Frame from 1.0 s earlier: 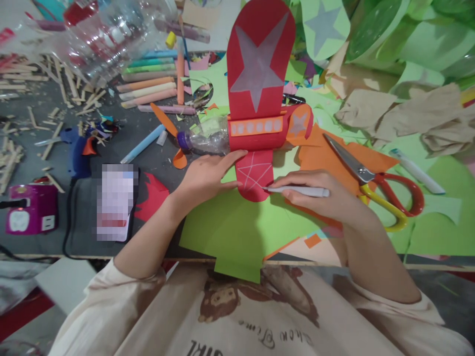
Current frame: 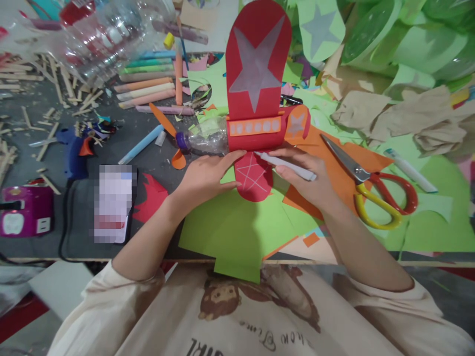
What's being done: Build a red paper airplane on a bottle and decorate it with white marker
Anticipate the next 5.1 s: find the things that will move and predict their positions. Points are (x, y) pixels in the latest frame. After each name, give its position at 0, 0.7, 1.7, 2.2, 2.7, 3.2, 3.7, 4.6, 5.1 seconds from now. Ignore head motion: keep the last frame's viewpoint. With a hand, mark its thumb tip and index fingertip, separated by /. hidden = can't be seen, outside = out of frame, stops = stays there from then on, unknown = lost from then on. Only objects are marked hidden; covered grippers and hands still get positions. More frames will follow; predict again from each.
white marker pen: (287, 166) (286, 167) (304, 182) (304, 184) (302, 183) (303, 183) (304, 170) (303, 176) (302, 173)
right hand: (271, 167)/(265, 159) (272, 169)/(264, 161) (284, 181)/(286, 191) (289, 182)/(290, 192) (286, 184)/(283, 192) (288, 182)/(287, 191) (288, 162)/(290, 171) (288, 175)/(286, 183) (287, 168)/(285, 175)

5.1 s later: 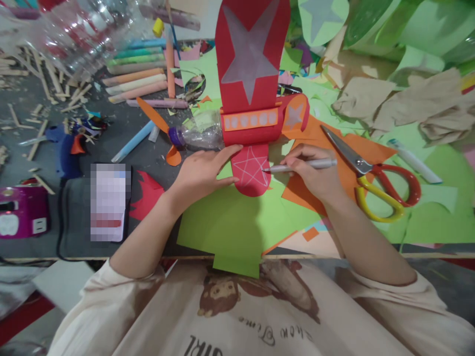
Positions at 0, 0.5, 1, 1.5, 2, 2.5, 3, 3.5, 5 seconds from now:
white marker pen: (301, 166) (302, 167) (303, 168) (301, 168) (290, 175) (295, 173) (294, 174) (290, 180) (296, 163)
right hand: (285, 162)/(283, 169) (287, 165)/(286, 172) (288, 166)/(287, 172) (285, 163)/(285, 171) (273, 171)/(276, 181) (277, 167)/(279, 178) (275, 168)/(278, 180) (270, 174)/(276, 186) (270, 159)/(282, 168)

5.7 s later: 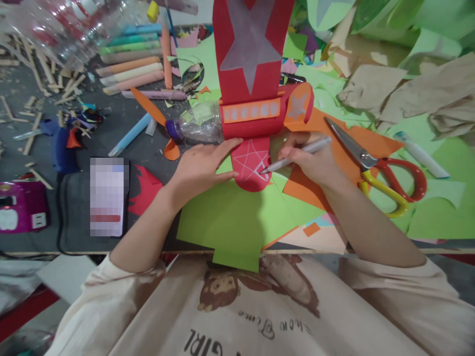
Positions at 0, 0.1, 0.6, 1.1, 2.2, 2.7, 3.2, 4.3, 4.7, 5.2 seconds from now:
right hand: (274, 155)/(283, 163) (273, 153)/(281, 161) (271, 157)/(284, 165) (270, 152)/(283, 160) (267, 169)/(280, 175) (263, 163)/(272, 170) (266, 164)/(275, 171) (271, 169)/(281, 173) stops

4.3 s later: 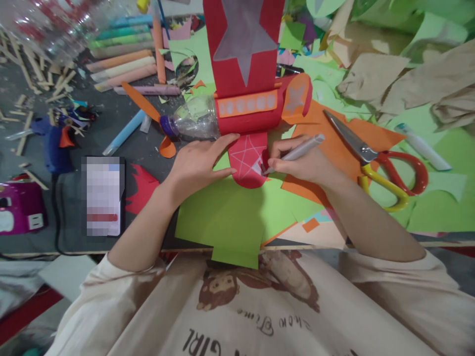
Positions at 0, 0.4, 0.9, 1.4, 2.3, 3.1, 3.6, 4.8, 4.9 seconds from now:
white marker pen: (294, 155) (297, 153) (297, 153) (296, 151) (297, 150) (296, 151) (298, 151) (274, 173) (274, 174)
left hand: (231, 169)/(229, 138) (230, 168)/(229, 138) (230, 168)/(229, 138) (231, 170)/(230, 138) (230, 169)/(229, 138) (229, 169)/(229, 138) (231, 170)/(230, 138) (241, 169)/(233, 139) (240, 170)/(233, 140)
right hand: (269, 165)/(279, 169) (271, 164)/(282, 168) (268, 162)/(279, 168) (265, 157)/(275, 165) (262, 153)/(275, 160) (267, 155)/(276, 163) (263, 155)/(272, 163) (254, 173)/(258, 178) (254, 175)/(258, 180)

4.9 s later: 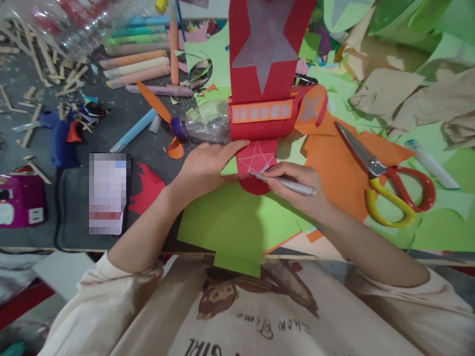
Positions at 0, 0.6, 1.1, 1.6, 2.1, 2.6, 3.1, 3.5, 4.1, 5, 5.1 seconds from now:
right hand: (263, 182)/(265, 187) (266, 181)/(268, 187) (263, 181)/(268, 186) (262, 189)/(265, 196) (265, 179)/(269, 187) (266, 178)/(269, 187) (265, 182)/(269, 191) (263, 183)/(269, 192) (264, 179)/(270, 188) (267, 176)/(271, 184) (267, 175)/(271, 184)

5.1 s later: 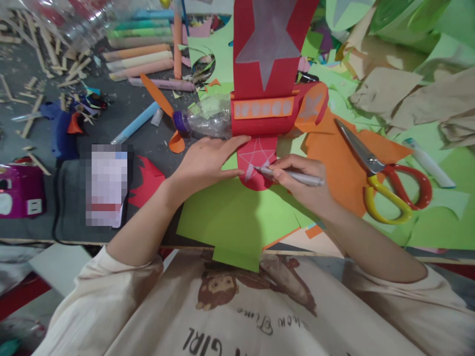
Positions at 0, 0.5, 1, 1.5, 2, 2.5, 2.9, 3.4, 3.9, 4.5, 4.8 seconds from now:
white marker pen: (289, 175) (289, 179) (291, 179) (293, 176) (294, 176) (295, 176) (294, 176) (296, 170) (276, 163) stops
right hand: (267, 170)/(271, 179) (265, 175)/(270, 185) (265, 173)/(271, 184) (269, 172)/(273, 182) (270, 171)/(274, 182) (274, 170)/(276, 181) (269, 169)/(274, 179) (273, 164)/(274, 170) (256, 166)/(261, 162) (257, 166)/(259, 166) (257, 165)/(258, 166)

